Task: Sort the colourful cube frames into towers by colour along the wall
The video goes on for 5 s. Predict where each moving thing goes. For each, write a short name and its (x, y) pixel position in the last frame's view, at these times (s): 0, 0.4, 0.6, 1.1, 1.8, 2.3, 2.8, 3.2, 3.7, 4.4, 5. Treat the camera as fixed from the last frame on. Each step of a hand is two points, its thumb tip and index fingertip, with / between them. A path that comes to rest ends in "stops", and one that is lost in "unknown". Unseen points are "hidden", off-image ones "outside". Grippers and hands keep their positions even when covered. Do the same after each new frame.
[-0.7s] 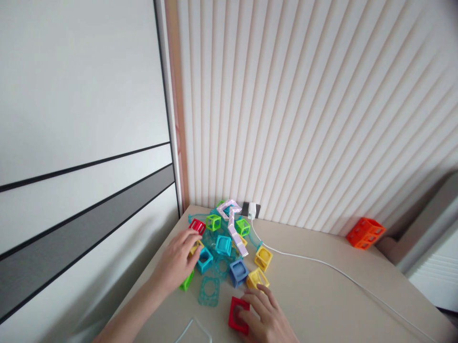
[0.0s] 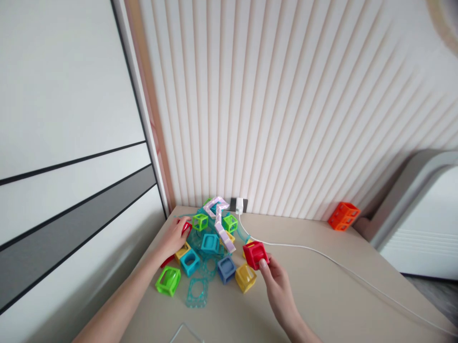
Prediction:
red cube frame: (255, 254) (253, 259) (252, 262) (260, 240) (266, 199) (260, 211) (257, 205) (253, 209) (251, 212) (253, 225) (255, 227)
red cube frame: (186, 227) (184, 222) (184, 222) (195, 213) (246, 219) (248, 230) (250, 224) (249, 228) (248, 230) (238, 219) (239, 225)
left hand: (186, 227)/(191, 221) (185, 230)/(194, 221) (184, 230)/(194, 222) (197, 211)/(186, 194) (243, 211)/(248, 207) (246, 215)/(252, 212) (245, 210)/(248, 202) (249, 222)/(246, 206) (248, 224)/(245, 208) (241, 233)/(241, 208) (197, 235)/(202, 221)
right hand: (260, 257)/(252, 255) (258, 263)/(248, 257) (256, 267)/(248, 264) (262, 245)/(260, 237) (269, 204)/(264, 197) (269, 215)/(262, 202) (261, 214)/(264, 190) (256, 222)/(260, 193) (255, 223)/(257, 196) (254, 232)/(253, 201) (259, 237)/(260, 206)

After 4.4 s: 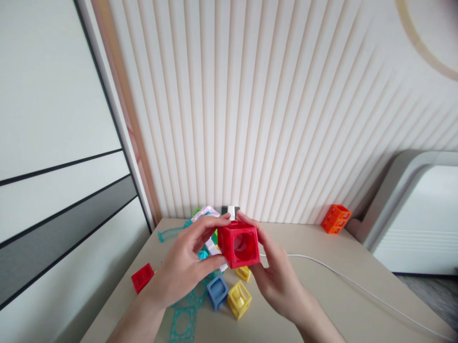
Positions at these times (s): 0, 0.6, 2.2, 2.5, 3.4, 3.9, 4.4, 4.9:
red cube frame: (242, 246) (244, 250) (229, 264) (222, 265) (220, 261) (246, 216) (262, 210) (249, 216)
red cube frame: (225, 237) (226, 247) hidden hidden hidden (240, 236) (249, 224) (237, 232)
red cube frame: (143, 278) hidden (151, 273) (148, 272) (149, 267) (194, 232) (226, 242) (224, 253)
left hand: (229, 256)/(228, 225) (179, 258)/(186, 240) (147, 282)/(163, 268) (144, 281)/(167, 267) (155, 271)/(177, 258) (178, 231)/(191, 211) (215, 232)/(228, 211) (223, 240)/(232, 225)
right hand: (244, 253)/(241, 217) (250, 260)/(249, 225) (244, 267)/(230, 237) (239, 268)/(224, 239) (237, 263)/(222, 235) (248, 233)/(255, 204) (266, 215)/(267, 200) (250, 221)/(248, 207)

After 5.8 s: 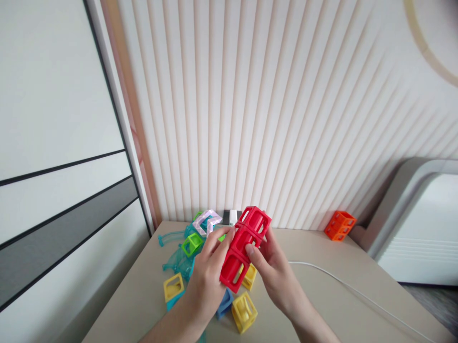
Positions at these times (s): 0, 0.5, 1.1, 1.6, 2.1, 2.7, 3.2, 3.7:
red cube frame: (254, 223) (261, 212) (255, 256) (255, 272) (253, 276) (251, 264) (243, 227) (245, 213)
red cube frame: (244, 245) (253, 235) (237, 252) (247, 244) (247, 246) (245, 235) (239, 246) (239, 236)
red cube frame: (233, 271) (246, 258) (231, 250) (243, 231) (244, 233) hidden hidden (234, 258)
left hand: (232, 252)/(237, 230) (237, 265)/(244, 227) (239, 260)/(240, 233) (231, 264)/(240, 239) (232, 267)/(239, 238) (231, 264)/(235, 231) (233, 250)/(233, 225) (230, 246)/(231, 226)
right hand: (251, 241)/(250, 212) (255, 242)/(248, 220) (248, 274)/(250, 227) (251, 275)/(250, 233) (250, 278)/(251, 237) (247, 260)/(244, 226) (237, 254)/(235, 229) (244, 248)/(230, 238)

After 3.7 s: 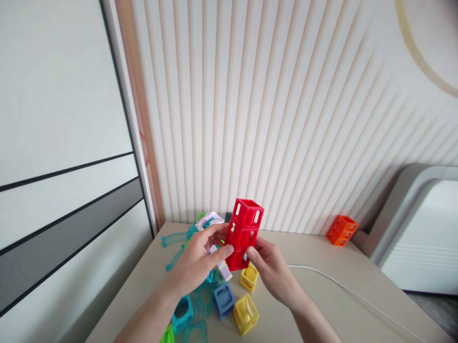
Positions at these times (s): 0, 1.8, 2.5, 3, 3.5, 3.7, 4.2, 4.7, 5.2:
red cube frame: (248, 213) (370, 242) stops
red cube frame: (242, 236) (365, 251) stops
red cube frame: (237, 257) (358, 260) (354, 260) stops
right hand: (246, 248)/(233, 238) (355, 256)/(358, 256) (264, 268)/(261, 255) (264, 280)/(257, 279) (263, 282)/(255, 280) stops

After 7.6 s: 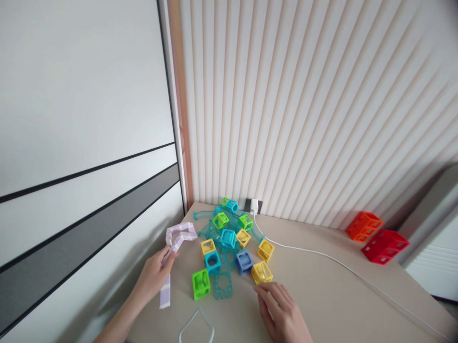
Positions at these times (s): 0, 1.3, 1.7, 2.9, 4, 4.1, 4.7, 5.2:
lilac and white snake puzzle: (172, 250) (189, 240) (187, 231) stops
turquoise cube frame: (233, 206) (233, 206) (231, 204) (235, 196) (227, 195) (228, 196) (230, 205) (229, 215)
turquoise cube frame: (228, 238) (228, 238) (228, 238) (228, 238) (228, 238) (228, 238) (235, 235) (242, 230)
left hand: (177, 252)/(177, 256) (190, 222)/(189, 227) (234, 201)/(232, 198) (234, 200)/(233, 196) (232, 192)/(230, 188) (233, 193)/(231, 189) (236, 202)/(231, 205) (235, 212)/(228, 208)
right hand: (262, 298)/(251, 290) (264, 264)/(254, 259) (231, 208)/(232, 202) (238, 204)/(233, 197) (228, 241)/(224, 226) (229, 238)/(225, 223) (239, 227)/(232, 223) (245, 221)/(238, 226)

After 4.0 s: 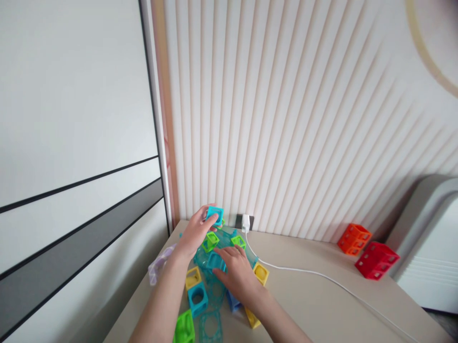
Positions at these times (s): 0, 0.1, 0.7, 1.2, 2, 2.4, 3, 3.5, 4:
turquoise cube frame: (215, 216) (215, 217) (219, 225) (218, 235) (243, 237) (244, 235) (257, 250) (254, 247) (248, 231)
turquoise cube frame: (217, 263) (217, 263) (224, 260) (232, 252) (263, 225) (261, 229) (272, 241) (260, 229) (261, 227)
left hand: (220, 213)/(218, 207) (221, 214)/(219, 207) (225, 222)/(220, 224) (224, 233)/(217, 226) (246, 242)/(244, 226) (249, 238)/(245, 229) (263, 253)/(260, 241) (253, 237)/(252, 227) (252, 240)/(249, 223)
right hand: (216, 269)/(212, 250) (217, 266)/(213, 247) (228, 251)/(221, 246) (235, 243)/(228, 248) (267, 234)/(272, 215) (265, 243)/(266, 228) (269, 239)/(264, 241) (266, 242)/(267, 215) (259, 240)/(252, 227)

